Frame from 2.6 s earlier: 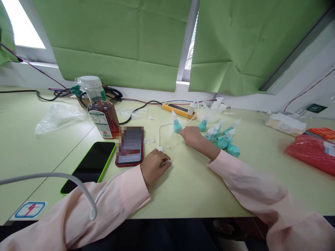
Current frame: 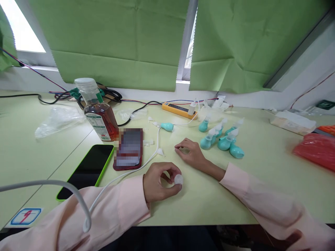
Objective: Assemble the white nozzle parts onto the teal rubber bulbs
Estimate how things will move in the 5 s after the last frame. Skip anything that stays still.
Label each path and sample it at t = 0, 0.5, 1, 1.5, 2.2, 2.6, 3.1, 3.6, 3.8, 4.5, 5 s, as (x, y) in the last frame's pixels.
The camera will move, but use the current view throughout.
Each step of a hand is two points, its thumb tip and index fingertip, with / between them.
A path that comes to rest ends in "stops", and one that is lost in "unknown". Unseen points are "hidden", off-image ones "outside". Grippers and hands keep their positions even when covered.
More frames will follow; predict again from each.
clear plastic nozzle tube: hidden hidden hidden hidden hidden (170, 165) (156, 151) (157, 151) (157, 152) (159, 152) (176, 164)
white cone nozzle tip: (178, 180) (174, 168) (172, 169) (174, 170) (174, 167) (171, 171) (165, 158) (166, 159) (168, 161) (169, 161) hidden
tiny translucent valve: hidden hidden (178, 149) (179, 154) (180, 161) (181, 155) (180, 157) (180, 158) (181, 159) (183, 161) (186, 164)
left hand: (180, 185)/(182, 179) (174, 173)/(177, 167) (173, 174)/(175, 168) (175, 175)/(177, 168) (175, 172)/(177, 164) (172, 169)/(173, 161) (163, 157)/(163, 149) (166, 159)/(167, 157) (168, 160)/(169, 159) (165, 160)/(168, 148) (181, 171)/(177, 159)
right hand: (178, 149)/(175, 148) (178, 147)/(174, 145) (181, 151)/(179, 151) (177, 152)/(174, 148) (182, 162)/(180, 164) (183, 155)/(182, 156) (183, 156)/(181, 158) (182, 160)/(177, 156) (182, 158)/(179, 158) (182, 159)/(178, 158) (188, 166)/(186, 166)

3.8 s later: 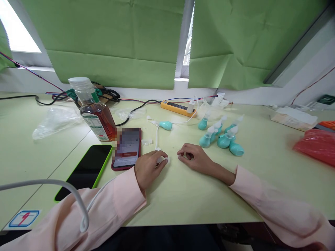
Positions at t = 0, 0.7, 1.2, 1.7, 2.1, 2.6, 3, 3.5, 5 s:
clear plastic nozzle tube: (155, 151) (157, 152) (173, 164) (174, 165) (174, 165) (175, 168) (177, 171) (182, 165) (180, 161)
tiny translucent valve: (179, 158) (182, 160) (184, 163) (184, 162) (180, 166) (179, 168) hidden hidden hidden
left hand: (167, 159)/(167, 159) (163, 159)/(165, 147) (179, 170)/(174, 159) (180, 171)/(177, 158) (181, 172)/(176, 160) (181, 176)/(178, 161) (183, 181)/(182, 165) (181, 176)/(177, 152) (169, 158)/(170, 155)
right hand: (181, 157)/(178, 157) (181, 158)/(176, 157) (186, 166)/(184, 165) (185, 166)/(183, 164) (184, 171)/(179, 169) (182, 175)/(182, 169) (180, 180)/(174, 177) (184, 173)/(180, 168) (184, 156)/(181, 166)

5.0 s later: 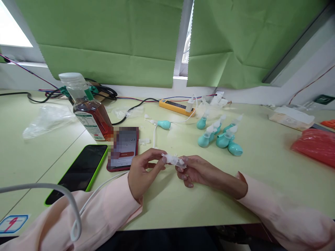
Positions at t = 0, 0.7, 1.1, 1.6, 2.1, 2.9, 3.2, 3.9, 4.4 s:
teal bulb with white nozzle: (164, 125) (164, 125) (164, 125) (163, 124) (172, 134) (175, 140) stops
clear plastic nozzle tube: (178, 162) (180, 160) (177, 158) (153, 154) (159, 155) (167, 161) (165, 162) (172, 171) (172, 173)
teal rubber bulb: (235, 149) (235, 149) (235, 149) (235, 149) (235, 149) (243, 144) (231, 151) (191, 175) (188, 174)
left hand: (167, 159)/(168, 156) (166, 156)/(164, 157) (164, 157)/(164, 155) (160, 153)/(155, 156) (165, 158)/(161, 159) (172, 166)/(170, 162) (170, 169)/(169, 168) (173, 171)/(168, 177) (174, 176)/(168, 175)
right hand: (182, 157)/(179, 167) (180, 167)/(177, 157) (175, 165)/(174, 154) (162, 127)/(165, 114) (169, 138)/(176, 135) (238, 145)/(240, 139) unknown

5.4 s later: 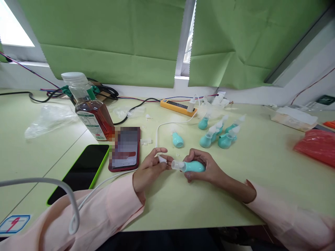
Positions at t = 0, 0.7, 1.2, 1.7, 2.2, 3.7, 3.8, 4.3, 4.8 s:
clear plastic nozzle tube: (177, 165) (177, 172) (173, 180) (172, 180) (184, 150) (202, 136) stops
white cone nozzle tip: (162, 159) (168, 170) (172, 161) (175, 153) (178, 145) (205, 130) stops
teal rubber bulb: (195, 167) (195, 175) (191, 185) (190, 184) (201, 159) (196, 145) stops
left hand: (169, 165)/(167, 152) (168, 166)/(173, 169) (166, 166)/(160, 183) (167, 167)/(161, 184) (159, 156)/(164, 149) (160, 158)/(166, 154) (167, 163)/(174, 153) (178, 167)/(182, 158) (172, 163)/(177, 161)
right hand: (185, 177)/(192, 164) (182, 182)/(185, 171) (180, 191)/(182, 181) (177, 190)/(182, 181) (192, 160)/(190, 151) (247, 126)/(243, 121) (239, 134)/(234, 129) (236, 134)/(236, 128) (160, 147)/(153, 142)

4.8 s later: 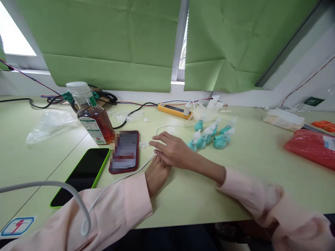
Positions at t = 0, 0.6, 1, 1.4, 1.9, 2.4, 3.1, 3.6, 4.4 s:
clear plastic nozzle tube: (144, 145) (152, 141) (178, 163) (177, 166) (177, 164) (178, 166) stops
left hand: (170, 164)/(175, 162) (173, 166)/(175, 166) (174, 165)/(176, 164) (173, 165)/(178, 164) (171, 162)/(176, 159) (174, 164)/(176, 163) (175, 167)/(178, 165) (174, 167)/(180, 163) (175, 173)/(181, 166)
right hand: (158, 149)/(151, 144) (151, 147)/(149, 138) (179, 165)/(174, 157) (178, 170)/(172, 160) (179, 166)/(173, 161) (179, 164)/(173, 162) (179, 167)/(174, 162) (179, 168)/(173, 161) (181, 162)/(178, 171)

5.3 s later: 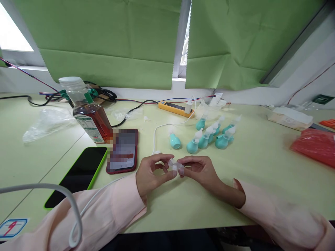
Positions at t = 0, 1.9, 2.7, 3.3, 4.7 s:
clear plastic nozzle tube: (176, 167) (176, 169) (175, 171) stops
teal rubber bulb: (230, 139) (244, 150) (193, 172) (190, 177) (191, 172)
left hand: (177, 173)/(175, 158) (180, 176)/(176, 165) (178, 176)/(177, 171) (179, 180)/(178, 180) (179, 180)/(176, 178)
right hand: (179, 172)/(177, 164) (261, 158)/(234, 146) (188, 177)/(185, 170) (183, 186)/(180, 171) (185, 177)/(184, 171)

